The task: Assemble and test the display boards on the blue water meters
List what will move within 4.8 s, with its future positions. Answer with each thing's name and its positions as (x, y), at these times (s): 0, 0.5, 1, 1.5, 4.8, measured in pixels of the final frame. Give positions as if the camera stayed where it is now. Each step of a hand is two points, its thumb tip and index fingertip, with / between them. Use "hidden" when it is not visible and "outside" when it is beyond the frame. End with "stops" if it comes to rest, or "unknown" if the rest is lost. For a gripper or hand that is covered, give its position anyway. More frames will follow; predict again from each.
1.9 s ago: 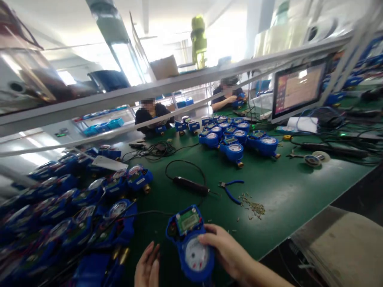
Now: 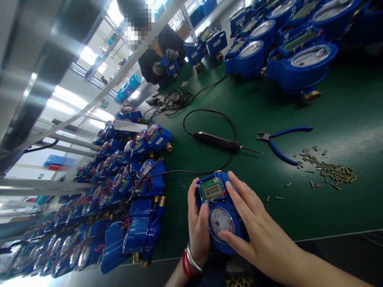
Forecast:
left hand: (202, 201)/(195, 183) (209, 203)/(197, 183) (213, 204)/(197, 182) (215, 204)/(198, 182) (120, 262)/(125, 250)
right hand: (223, 226)/(226, 185) (226, 224)/(225, 187) (239, 220)/(238, 182) (234, 224)/(235, 186) unknown

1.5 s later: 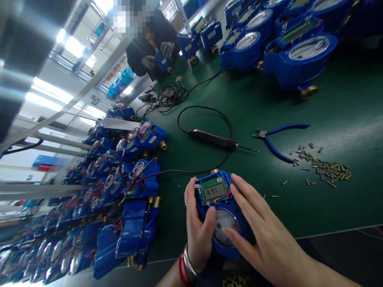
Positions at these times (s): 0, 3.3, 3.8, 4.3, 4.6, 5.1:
blue water meter: (220, 214) hidden hidden hidden hidden (227, 122)
blue water meter with loose wires: (138, 230) (135, 234) (144, 236) (148, 240) (154, 244) (156, 241)
LCD display board in blue tray: hidden hidden (123, 234) (126, 238) (133, 237) (137, 232)
left hand: (211, 205)/(193, 182) (113, 268)/(118, 254) (119, 257)/(130, 242) (132, 267)/(132, 250) (138, 271)/(137, 253) (141, 262)/(140, 249)

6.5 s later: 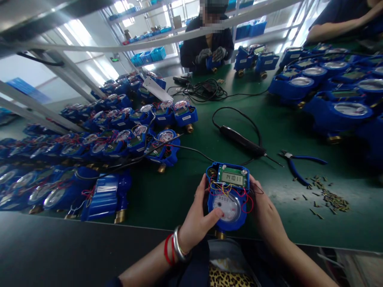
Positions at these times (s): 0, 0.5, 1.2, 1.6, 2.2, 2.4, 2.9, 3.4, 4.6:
LCD display board in blue tray: (232, 177) (229, 176) (228, 176) (228, 176) (228, 176) (228, 176) (231, 162) (224, 157) (224, 165)
left hand: (221, 209)/(204, 177) (214, 208)/(202, 178) (216, 195)/(215, 177) (199, 175)/(203, 171) (206, 176)/(208, 168) (206, 177)/(208, 167) (206, 174)/(208, 164) (222, 174)/(217, 140) (220, 179)/(216, 150)
right hand: (254, 189)/(245, 172) (246, 178)/(237, 169) (257, 179)/(248, 168) (253, 180)/(247, 164) (234, 187)/(231, 163) (234, 187)/(230, 164) (238, 177)/(234, 149) (232, 167)/(233, 139) (232, 175)/(229, 144)

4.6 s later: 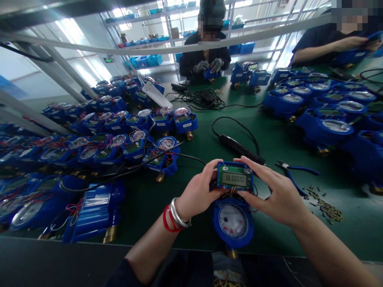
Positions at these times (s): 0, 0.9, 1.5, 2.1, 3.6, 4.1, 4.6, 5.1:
LCD display board in blue tray: (234, 177) (239, 178) (240, 179) (240, 179) (239, 182) (237, 183) stops
left hand: (227, 191)/(223, 161) (229, 191)/(226, 179) (228, 194)/(233, 193) (230, 196)/(233, 197) (233, 197)/(233, 197) (236, 200)/(231, 166) (233, 201)/(233, 167) (234, 198)/(227, 161)
right hand: (242, 187)/(240, 156) (243, 190)/(247, 161) (243, 191)/(251, 162) (244, 190)/(250, 163) (242, 193)/(244, 167) (241, 191)/(240, 167) (243, 190)/(237, 168) (243, 195)/(235, 164)

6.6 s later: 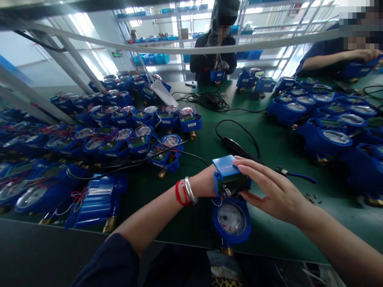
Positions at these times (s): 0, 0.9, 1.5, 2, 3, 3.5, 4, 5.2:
LCD display board in blue tray: (231, 177) (228, 176) (223, 176) (230, 178) (225, 178) (227, 178) stops
blue-handled cutting pliers: (294, 175) (294, 175) (294, 175) (294, 175) (291, 180) (310, 180) (267, 198) (267, 199)
left hand: (239, 192)/(248, 178) (211, 177)/(217, 177) (219, 184)/(213, 153) (232, 197)/(214, 150) (228, 187)/(220, 164) (229, 187)/(222, 164) (228, 189)/(223, 165) (227, 188)/(225, 165)
right hand: (243, 190)/(238, 167) (237, 187)/(234, 160) (234, 187)/(229, 156) (241, 187)/(236, 158) (291, 186)/(287, 173) (318, 176)/(286, 170) (265, 198)/(254, 188) (268, 201)/(256, 184)

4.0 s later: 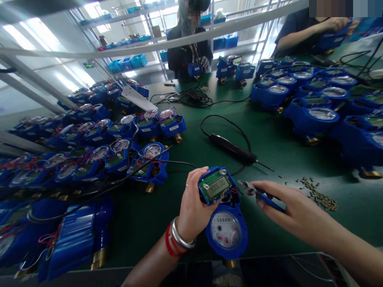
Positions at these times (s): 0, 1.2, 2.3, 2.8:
right hand: (259, 199)/(246, 188) (263, 201)/(247, 184) (258, 200)/(246, 188) (253, 206)/(245, 208)

